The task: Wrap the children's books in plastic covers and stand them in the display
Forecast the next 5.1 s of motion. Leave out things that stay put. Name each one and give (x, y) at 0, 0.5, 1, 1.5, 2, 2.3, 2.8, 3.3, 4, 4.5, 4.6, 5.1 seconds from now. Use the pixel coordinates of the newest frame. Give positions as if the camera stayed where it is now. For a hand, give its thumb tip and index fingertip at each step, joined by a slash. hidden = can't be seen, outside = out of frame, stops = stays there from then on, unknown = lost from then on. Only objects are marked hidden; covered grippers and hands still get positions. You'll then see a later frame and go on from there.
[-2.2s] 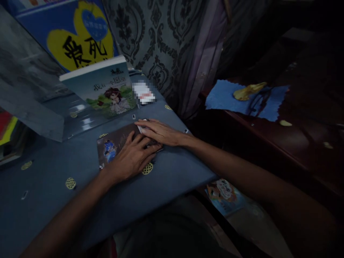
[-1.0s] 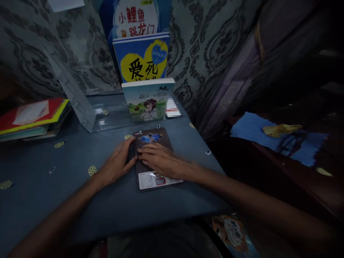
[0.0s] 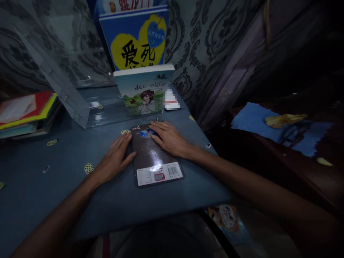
blue illustrated book with gold title and brown back: (155, 152) (153, 150) (153, 152) (153, 153) (147, 162) (143, 166) (108, 164) (147, 159) (146, 159) (149, 160) (148, 160) (148, 157)
left hand: (135, 153)/(134, 135) (135, 153)/(134, 136) (135, 153)/(133, 135) (135, 148)/(132, 128) (123, 152)/(119, 137) (119, 154)/(116, 143) (95, 153)/(104, 140) (141, 170)/(143, 153) (127, 156)/(117, 130) (129, 155)/(124, 134) (130, 155)/(129, 137) (167, 182)/(175, 166)
right hand: (151, 135)/(148, 126) (149, 161)/(140, 153) (156, 175)/(149, 161) (157, 164)/(154, 147) (163, 154)/(163, 139) (150, 159)/(149, 151) (140, 147)/(138, 137) (151, 148)/(150, 137) (127, 160)/(111, 152) (149, 133)/(141, 126) stops

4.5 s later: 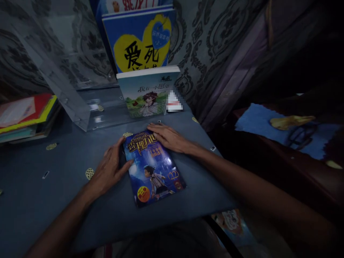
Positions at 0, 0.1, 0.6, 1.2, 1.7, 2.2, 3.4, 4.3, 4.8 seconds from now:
blue illustrated book with gold title and brown back: (152, 165) (152, 164) (151, 161) (150, 160) (133, 158) (131, 161) (133, 159) (129, 154) (128, 155)
left hand: (132, 160)/(127, 138) (133, 160)/(132, 141) (172, 189)/(180, 171) (163, 197)/(191, 190) (128, 201)/(141, 190) (131, 199)/(136, 178) (131, 198)/(130, 180) (112, 177)/(113, 161) (152, 171)/(147, 163)
right hand: (152, 136)/(143, 129) (153, 134)/(144, 128) (152, 134)/(142, 128) (156, 139)/(147, 130) (160, 136)/(156, 134) (144, 157)/(137, 152) (131, 189)/(128, 176) (157, 171)/(151, 163) (157, 170)/(152, 165)

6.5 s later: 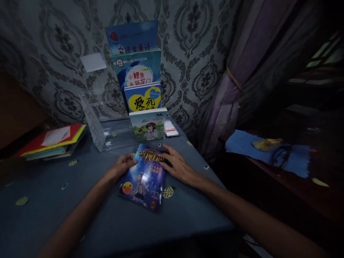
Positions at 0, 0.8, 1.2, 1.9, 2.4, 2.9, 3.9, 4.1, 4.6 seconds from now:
blue illustrated book with gold title and brown back: (145, 174) (152, 176) (153, 177) (152, 176) (151, 177) (154, 175) (145, 121) (144, 112) (145, 115)
left hand: (141, 161)/(134, 162) (135, 163)/(131, 164) (144, 163)/(143, 153) (144, 163)/(142, 153) (142, 166)/(139, 153) (141, 163)/(141, 158) (135, 115)/(133, 111) (134, 108)/(132, 103) (135, 114)/(133, 113)
right hand: (161, 161)/(157, 154) (161, 158)/(157, 152) (150, 170)/(151, 154) (152, 188)/(156, 160) (160, 197)/(160, 172) (164, 178)/(166, 158) (156, 123)/(155, 117) (156, 116)/(156, 110) (158, 119)/(158, 114)

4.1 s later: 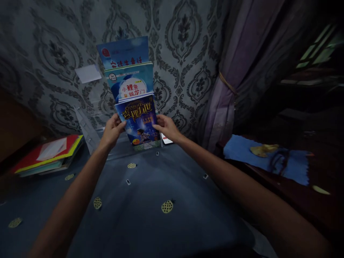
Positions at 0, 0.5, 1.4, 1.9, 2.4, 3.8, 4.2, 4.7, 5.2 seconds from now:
blue illustrated book with gold title and brown back: (139, 123) (141, 125) (145, 134) stops
left hand: (129, 121)/(126, 115) (130, 126)/(128, 125) (133, 136)/(131, 132) (131, 136)/(132, 135) (132, 136)/(133, 134) (130, 136)/(130, 128) (129, 137)/(130, 128) (130, 141)/(127, 130) (132, 162)/(136, 154)
right hand: (151, 126)/(151, 120) (154, 129)/(153, 123) (158, 135)/(158, 125) (156, 137)/(156, 123) (158, 140)/(157, 124) (160, 139)/(156, 125) (159, 140)/(155, 125) (158, 149)/(153, 136) (146, 170)/(138, 169)

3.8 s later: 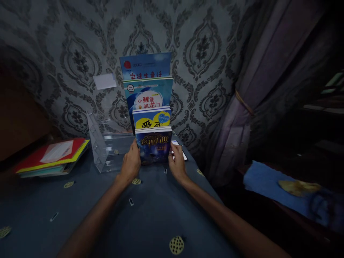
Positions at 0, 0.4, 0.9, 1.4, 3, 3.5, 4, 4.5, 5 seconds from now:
red book with pale pink text panel: (55, 152) (55, 152) (55, 152) (55, 152) (54, 153) (55, 154) (56, 155) (58, 173) (73, 209)
left hand: (138, 149)/(139, 140) (138, 149)/(139, 140) (138, 154)/(136, 141) (137, 178)/(142, 169) (82, 153)/(71, 154) unknown
right hand: (169, 155)/(167, 139) (169, 157)/(166, 140) (167, 167)/(163, 152) (152, 190)/(143, 187) (150, 190)/(144, 189) (152, 194)/(146, 191) (152, 195)/(145, 193) (150, 195)/(143, 193) (147, 200)/(140, 199)

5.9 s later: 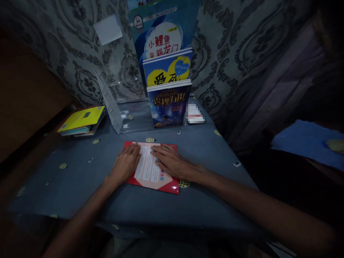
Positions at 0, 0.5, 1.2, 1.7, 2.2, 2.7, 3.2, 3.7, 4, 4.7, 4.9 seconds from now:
left hand: (139, 154)/(140, 147) (134, 150)/(135, 144) (135, 153)/(139, 148) (133, 152)/(136, 148) (124, 144)/(131, 139) (120, 139)/(127, 137) (130, 153)/(130, 141) (133, 154)/(131, 142) (133, 154)/(132, 144) (135, 154)/(135, 147) (154, 189)/(163, 178)
right hand: (155, 161)/(148, 155) (166, 158)/(161, 147) (172, 170)/(165, 155) (172, 160)/(166, 149) (122, 204)/(114, 191) (122, 170)/(116, 162) (122, 166)/(122, 164) (130, 166)/(129, 148) (148, 163)/(147, 144) (172, 156)/(168, 143) (172, 156)/(168, 142)

